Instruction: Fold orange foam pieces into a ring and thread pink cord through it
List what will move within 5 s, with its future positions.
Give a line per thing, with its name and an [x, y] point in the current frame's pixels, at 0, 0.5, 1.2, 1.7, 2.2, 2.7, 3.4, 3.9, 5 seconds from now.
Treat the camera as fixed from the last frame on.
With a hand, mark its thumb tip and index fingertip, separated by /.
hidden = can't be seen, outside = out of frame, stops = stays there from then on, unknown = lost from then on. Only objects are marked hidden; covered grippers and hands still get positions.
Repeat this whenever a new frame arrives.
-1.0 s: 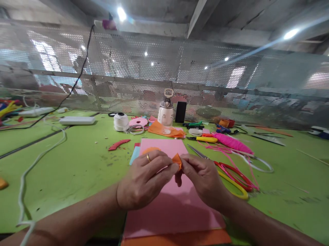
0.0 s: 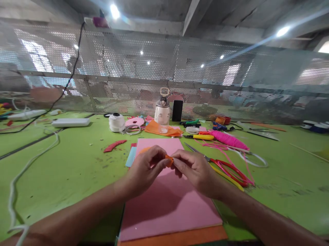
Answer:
small folded orange piece: [169, 160] [169, 161] [167, 157] [167, 158] [167, 155] [162, 152] [157, 147] [161, 148] [162, 148]
red and yellow handled scissors: [211, 162] [211, 162] [211, 162] [211, 162] [211, 162] [211, 162] [210, 163] hidden [192, 165]
left hand: [171, 160]/[168, 163] [171, 159]/[167, 161] [173, 160]/[166, 154] [172, 163]/[168, 157] [170, 156]/[167, 158] [168, 152]/[161, 154] [162, 147]/[160, 148] [164, 148]/[164, 151] [167, 152]/[166, 154]
right hand: [172, 161]/[170, 169] [169, 161]/[170, 168] [170, 158]/[170, 161] [169, 158]/[171, 162] [169, 156]/[171, 161] [173, 155]/[175, 161] [222, 172]/[209, 163] unknown

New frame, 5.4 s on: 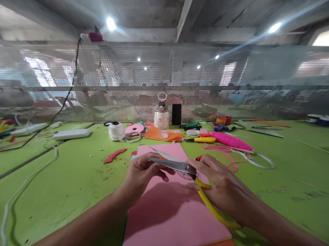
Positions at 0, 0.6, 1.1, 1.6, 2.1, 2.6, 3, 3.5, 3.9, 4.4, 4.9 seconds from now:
small folded orange piece: [161, 158] [164, 162] [162, 163] [159, 162] [180, 148] [171, 159] [168, 163] [174, 154] [174, 157] [170, 161] [168, 166]
orange segmented ring: [151, 161] [151, 161] [151, 161] [151, 161] [152, 162] [153, 156] [158, 168] [162, 158] [158, 151] [158, 155] [149, 163]
red and yellow handled scissors: [194, 173] [207, 156] [219, 161] stops
left hand: [165, 162]/[167, 165] [165, 162]/[167, 159] [164, 160]/[162, 162] [164, 159]/[159, 160] [152, 158]/[147, 161] [155, 157]/[151, 153] [164, 157]/[164, 154] [167, 167]/[166, 162] [163, 159]/[165, 157] [160, 162]/[166, 157] [153, 166]/[160, 159]
right hand: [190, 182]/[186, 165] [208, 160]/[202, 155] [217, 161]/[210, 154] [162, 159]/[163, 165] [178, 146]/[182, 149] [170, 157]/[172, 161] [166, 160]/[167, 165] [175, 151]/[175, 154] [175, 156]/[175, 158] [173, 162]/[171, 165] [175, 171]/[171, 168]

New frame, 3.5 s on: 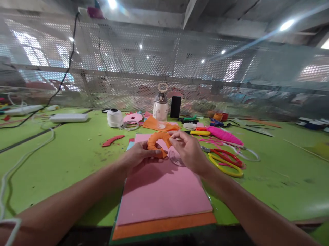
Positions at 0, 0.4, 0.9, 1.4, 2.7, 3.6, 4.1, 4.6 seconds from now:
small folded orange piece: [170, 141] [170, 143] [166, 146] [163, 149] [164, 148] [165, 151] stops
orange segmented ring: [158, 143] [155, 137] [155, 139] [147, 144] [148, 144] [143, 153] [142, 152] [144, 150]
left hand: [163, 152]/[162, 148] [159, 145]/[162, 143] [156, 147]/[162, 142] [150, 149]/[157, 142] [153, 151]/[156, 144] [143, 151]/[147, 147] [142, 145]/[145, 144] [146, 146]/[149, 145]
right hand: [171, 138]/[171, 141] [171, 142]/[170, 145] [169, 147]/[166, 150] [170, 154]/[166, 150] [170, 153]/[165, 151] [174, 162]/[165, 153] [174, 159]/[163, 156] [172, 159]/[164, 156]

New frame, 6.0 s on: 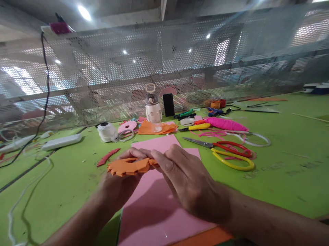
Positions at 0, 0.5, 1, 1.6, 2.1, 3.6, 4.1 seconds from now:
orange segmented ring: [131, 166] [131, 166] [130, 162] [129, 165] [131, 165] [140, 158] [140, 156]
left hand: [141, 165]/[145, 159] [141, 167]/[145, 158] [143, 164]/[146, 160] [142, 165]/[145, 157] [144, 162]/[148, 154] [147, 159]/[151, 148] [149, 156]/[151, 146]
right hand: [161, 170]/[151, 151] [160, 172]/[149, 154] [162, 174]/[150, 162] [160, 177]/[149, 164] [159, 175]/[149, 164] [159, 166]/[153, 163] [160, 164]/[153, 161]

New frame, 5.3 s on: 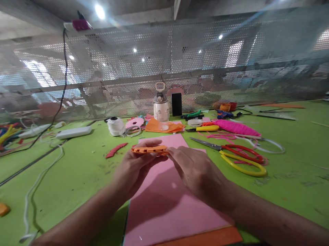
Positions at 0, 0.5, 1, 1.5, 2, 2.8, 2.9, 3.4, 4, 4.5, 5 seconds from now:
orange segmented ring: [150, 150] [152, 149] [155, 152] [156, 154] [155, 152] stops
left hand: [157, 151]/[160, 142] [159, 152]/[162, 143] [160, 153]/[163, 145] [161, 156]/[164, 148] [161, 155]/[164, 146] [160, 153]/[160, 153] [159, 153]/[159, 153] [157, 152]/[157, 152] [157, 152]/[155, 152] [159, 153]/[158, 153] [158, 151]/[159, 153]
right hand: [173, 159]/[167, 157] [174, 160]/[172, 166] [178, 162]/[176, 171] [180, 165]/[178, 173] [176, 162]/[176, 171] [172, 160]/[173, 169] [172, 160]/[173, 168] [171, 160]/[171, 161] [171, 163]/[168, 161] [172, 158]/[171, 160] [171, 159]/[170, 161]

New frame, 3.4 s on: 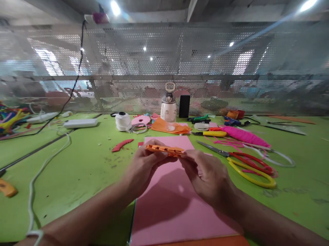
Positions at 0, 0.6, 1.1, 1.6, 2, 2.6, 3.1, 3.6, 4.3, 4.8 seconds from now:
orange segmented ring: [165, 150] [165, 150] [166, 151] [167, 150] [165, 150] [166, 148] [170, 149] [171, 145] [170, 148] [169, 148]
left hand: [170, 151]/[170, 151] [170, 151]/[169, 150] [172, 152]/[171, 152] [171, 150]/[172, 152] [170, 152]/[169, 151] [171, 150]/[171, 149] [176, 152]/[179, 150] [182, 157]/[178, 154] [174, 154]/[173, 154] [170, 152]/[170, 153]
right hand: [183, 161]/[182, 161] [182, 163]/[180, 161] [184, 158]/[182, 161] [183, 159]/[181, 161] [181, 161]/[177, 157] [180, 160]/[176, 157] [181, 160]/[173, 153] [180, 152]/[183, 166] [176, 155]/[178, 164] [177, 151]/[178, 160]

